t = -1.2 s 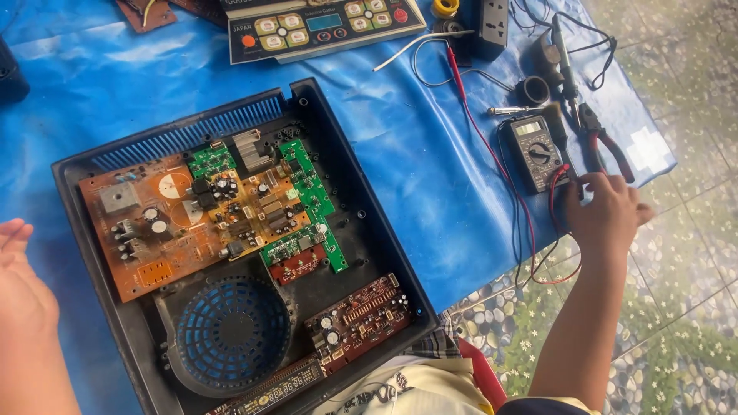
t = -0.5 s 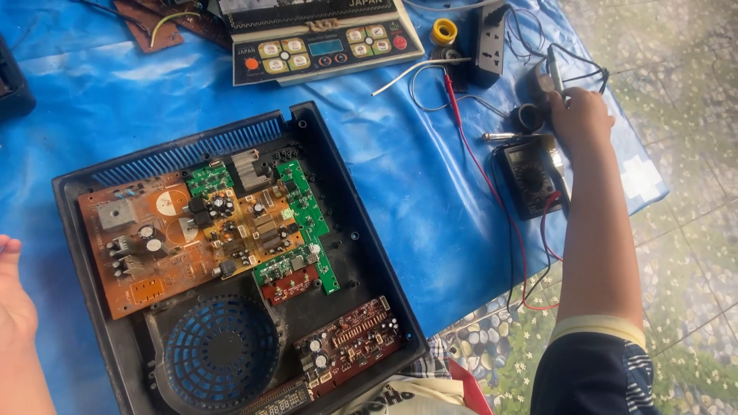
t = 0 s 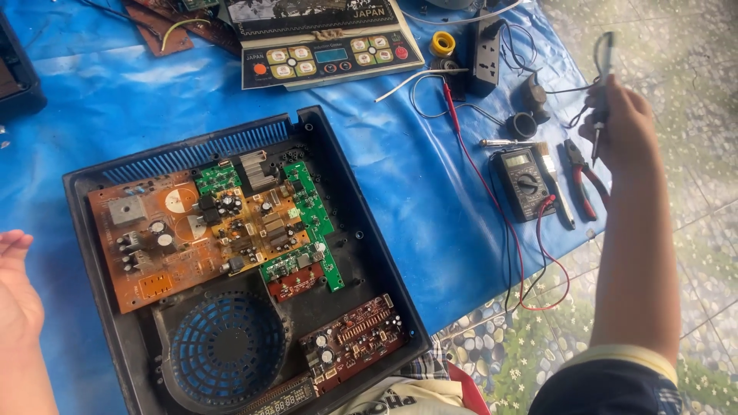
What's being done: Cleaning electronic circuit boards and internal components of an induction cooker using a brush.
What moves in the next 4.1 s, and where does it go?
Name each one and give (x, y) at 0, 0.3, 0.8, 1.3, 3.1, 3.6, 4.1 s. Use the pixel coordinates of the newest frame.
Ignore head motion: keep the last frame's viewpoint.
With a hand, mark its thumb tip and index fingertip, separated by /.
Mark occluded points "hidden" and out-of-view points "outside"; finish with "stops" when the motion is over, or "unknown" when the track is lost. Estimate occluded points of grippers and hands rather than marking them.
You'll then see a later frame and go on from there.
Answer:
soldering iron with black cord: (602, 98) (687, 119) (711, 230) (471, 355) hidden hidden outside
right hand: (608, 78)/(587, 98) (723, 64)/(698, 79) outside/(680, 188) (460, 379)/(457, 355) (514, 48)/(511, 49) (495, 123)/(474, 128) (503, 126)/(493, 118)

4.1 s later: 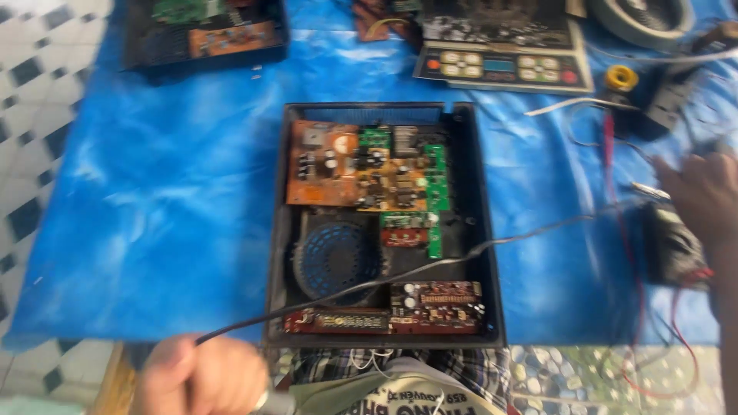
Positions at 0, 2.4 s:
soldering iron with black cord: (268, 402) outside
left hand: (182, 343)/(204, 413) outside
right hand: (665, 171)/(656, 159) outside/(435, 356)

